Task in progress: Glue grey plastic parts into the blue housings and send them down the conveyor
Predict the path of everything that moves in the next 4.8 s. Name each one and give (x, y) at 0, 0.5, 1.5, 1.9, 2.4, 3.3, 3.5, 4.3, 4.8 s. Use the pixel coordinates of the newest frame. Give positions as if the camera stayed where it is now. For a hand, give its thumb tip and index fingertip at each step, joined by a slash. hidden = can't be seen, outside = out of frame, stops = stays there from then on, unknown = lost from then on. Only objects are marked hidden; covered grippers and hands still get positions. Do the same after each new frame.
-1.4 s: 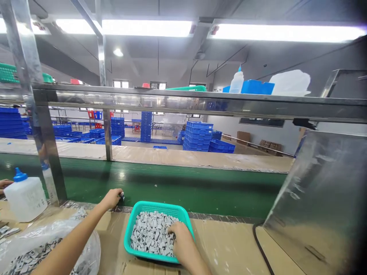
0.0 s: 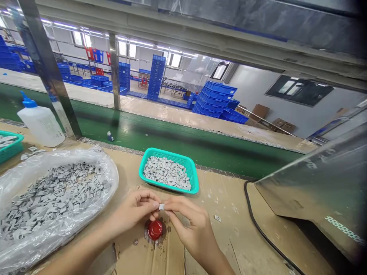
small grey plastic part: (162, 206) (159, 226) (160, 223) (162, 221) (161, 223) (160, 223) (158, 223) (239, 212) (256, 216)
left hand: (160, 202)/(161, 204) (134, 196)/(140, 189) (131, 198)/(139, 193) (132, 200)/(140, 194) (133, 205)/(143, 199) (131, 203)/(142, 197) (131, 203)/(142, 197) (224, 173)/(234, 168) (243, 172)/(241, 167)
right hand: (171, 210)/(162, 211) (167, 225)/(157, 228) (171, 225)/(159, 225) (172, 224)/(161, 222) (171, 224)/(161, 224) (172, 231)/(161, 228) (169, 229)/(159, 229) (248, 218)/(241, 218) (267, 228)/(253, 221)

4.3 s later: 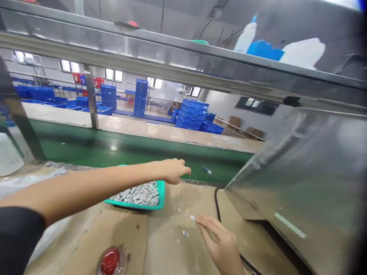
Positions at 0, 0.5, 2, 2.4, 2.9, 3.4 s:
blue housing with grey tip: (206, 170) (207, 171) (127, 197) (125, 197) (119, 178) (102, 158)
small grey plastic part: (193, 218) (214, 220) (137, 195) (132, 197) (122, 182) hidden
left hand: (178, 180)/(189, 174) (209, 177)/(208, 173) (132, 205)/(131, 195) (131, 203)/(129, 199) (119, 175)/(128, 169) (102, 155)/(110, 150)
right hand: (200, 223)/(195, 223) (223, 230)/(211, 225) (143, 200)/(139, 199) (139, 202)/(129, 199) (138, 204)/(133, 183) (157, 189)/(156, 175)

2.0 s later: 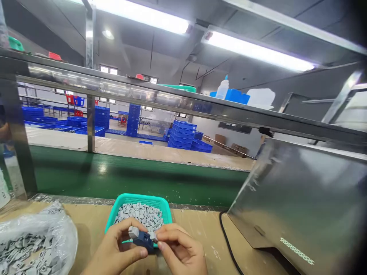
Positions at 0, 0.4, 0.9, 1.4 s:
blue housing with grey tip: (142, 239) (138, 233) (131, 212) (113, 194)
small grey plastic part: (153, 236) (146, 238) (135, 222) hidden
left hand: (148, 249)/(144, 236) (147, 247)/(142, 241) (133, 214)/(138, 204) (113, 192)/(118, 183)
right hand: (159, 241)/(156, 241) (154, 244)/(145, 241) (152, 246)/(148, 222) (169, 224)/(166, 209)

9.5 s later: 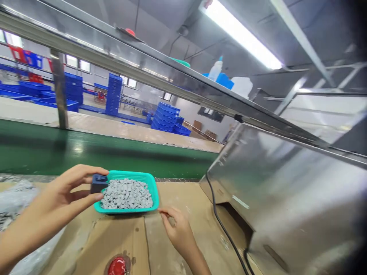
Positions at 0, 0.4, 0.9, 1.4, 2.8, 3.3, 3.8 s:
blue housing with grey tip: (99, 184) (89, 172) (114, 190) (112, 192) (87, 235) (86, 240) (89, 266)
small grey plastic part: hidden hidden (128, 190) (129, 196) (118, 257) (119, 256) (104, 254)
left hand: (102, 192)/(102, 171) (98, 177)/(102, 162) (125, 189)/(125, 186) (130, 193)/(125, 189) (85, 238)/(91, 223) (87, 241)/(95, 225) (97, 268)/(110, 261)
right hand: (165, 212)/(158, 211) (133, 189)/(133, 187) (130, 191)/(122, 192) (131, 196)/(124, 196) (129, 255)/(116, 259) (130, 254)/(118, 260) (113, 254)/(103, 257)

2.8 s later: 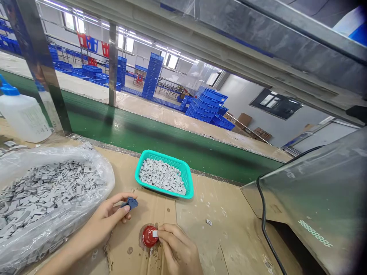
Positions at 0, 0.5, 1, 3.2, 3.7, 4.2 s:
blue housing with grey tip: (131, 203) (131, 207) (134, 232) hidden hidden (128, 210)
small grey plastic part: (155, 233) (157, 233) (148, 227) hidden hidden hidden
black power cable: (264, 219) (264, 219) (264, 219) (236, 203) (228, 195) (240, 211)
left hand: (130, 205)/(134, 194) (132, 208)/(138, 197) (142, 237)/(152, 235) unknown
right hand: (166, 236)/(155, 235) (167, 237)/(157, 236) (156, 231)/(148, 230) (225, 195)/(227, 191) (221, 188)/(224, 184) (199, 183)/(194, 175)

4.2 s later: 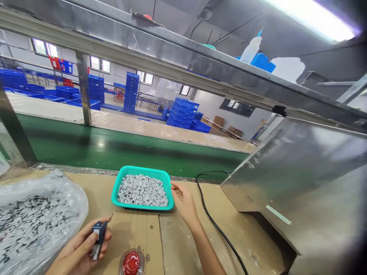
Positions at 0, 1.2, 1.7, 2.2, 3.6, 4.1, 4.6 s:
blue housing with grey tip: (99, 237) (92, 157) (80, 156) (67, 155) stops
small grey plastic part: hidden hidden hidden hidden (145, 191) (153, 198) (180, 192)
left hand: (100, 228)/(108, 217) (104, 154)/(99, 156) (114, 148)/(112, 147) (123, 177)/(125, 161) (144, 191)/(144, 192) (146, 195)/(146, 191) (187, 169)/(187, 165)

